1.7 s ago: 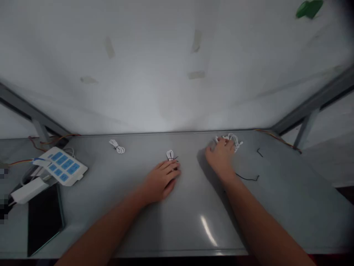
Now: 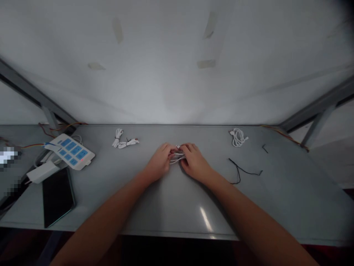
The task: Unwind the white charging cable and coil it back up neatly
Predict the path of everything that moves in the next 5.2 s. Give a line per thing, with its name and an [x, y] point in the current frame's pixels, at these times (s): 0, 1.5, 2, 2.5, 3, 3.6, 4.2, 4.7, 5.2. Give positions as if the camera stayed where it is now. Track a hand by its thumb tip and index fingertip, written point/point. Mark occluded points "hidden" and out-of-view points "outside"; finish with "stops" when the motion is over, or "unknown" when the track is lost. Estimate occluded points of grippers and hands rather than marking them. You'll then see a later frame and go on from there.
white charging cable: [176, 156] [182, 149] [177, 146] [178, 148] [177, 143] [177, 141] [177, 141] [177, 152] [180, 163]
left hand: [174, 154]/[179, 152] [168, 148]/[163, 140] [144, 138]/[141, 132] [103, 130]/[103, 133] [173, 152]/[173, 149] [177, 156]/[180, 153] [156, 141]/[156, 137] [160, 145]/[160, 145] [176, 156]/[177, 153]
right hand: [184, 158]/[177, 151] [187, 142]/[185, 152] [207, 133]/[203, 141] [255, 125]/[247, 132] [191, 151]/[184, 148] [185, 155]/[176, 153] [198, 144]/[196, 147] [190, 155]/[191, 144] [181, 149]/[182, 155]

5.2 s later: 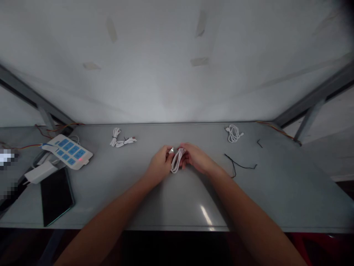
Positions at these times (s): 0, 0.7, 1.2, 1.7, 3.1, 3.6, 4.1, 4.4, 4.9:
white charging cable: [177, 160] [179, 157] [173, 159] [168, 147] [177, 144] [179, 140] [181, 145] [184, 148] [180, 146]
black twist tie: [241, 166] [241, 166] [239, 163] [185, 138] [189, 133] [196, 135] [186, 129] [181, 135] [166, 138]
left hand: [173, 153]/[174, 150] [175, 150]/[178, 150] [168, 154]/[172, 153] [167, 147]/[168, 143] [173, 140]/[174, 139] [174, 138]/[174, 136] [175, 140]/[178, 140] [178, 143]/[176, 140] [175, 141]/[177, 141]
right hand: [178, 146]/[178, 152] [191, 143]/[190, 149] [244, 164]/[247, 168] [191, 144]/[191, 146] [180, 149]/[175, 145] [187, 144]/[189, 132] [186, 148]/[182, 136] [180, 150]/[178, 150] [179, 154]/[175, 153]

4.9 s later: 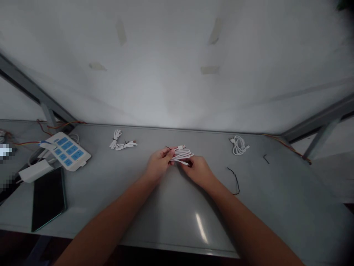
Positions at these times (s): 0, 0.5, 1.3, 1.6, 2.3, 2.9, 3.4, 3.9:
white charging cable: [181, 154] [176, 153] [177, 159] [174, 161] [177, 161] [180, 153] [176, 153] [176, 155]
black twist tie: [169, 149] [165, 149] hidden hidden hidden [185, 154] [180, 155] [181, 157]
right hand: [180, 163]/[176, 161] [178, 166]/[176, 168] [182, 165]/[176, 165] [184, 166]/[173, 167] [186, 159]/[180, 160] [185, 152]/[186, 151] [183, 157]/[181, 157] [183, 157]/[186, 159]

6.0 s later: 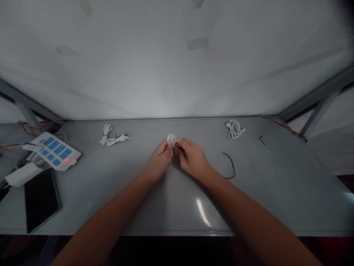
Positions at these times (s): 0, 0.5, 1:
left hand: [173, 141]/[176, 148] [171, 151]/[176, 152] [170, 143]/[172, 153]

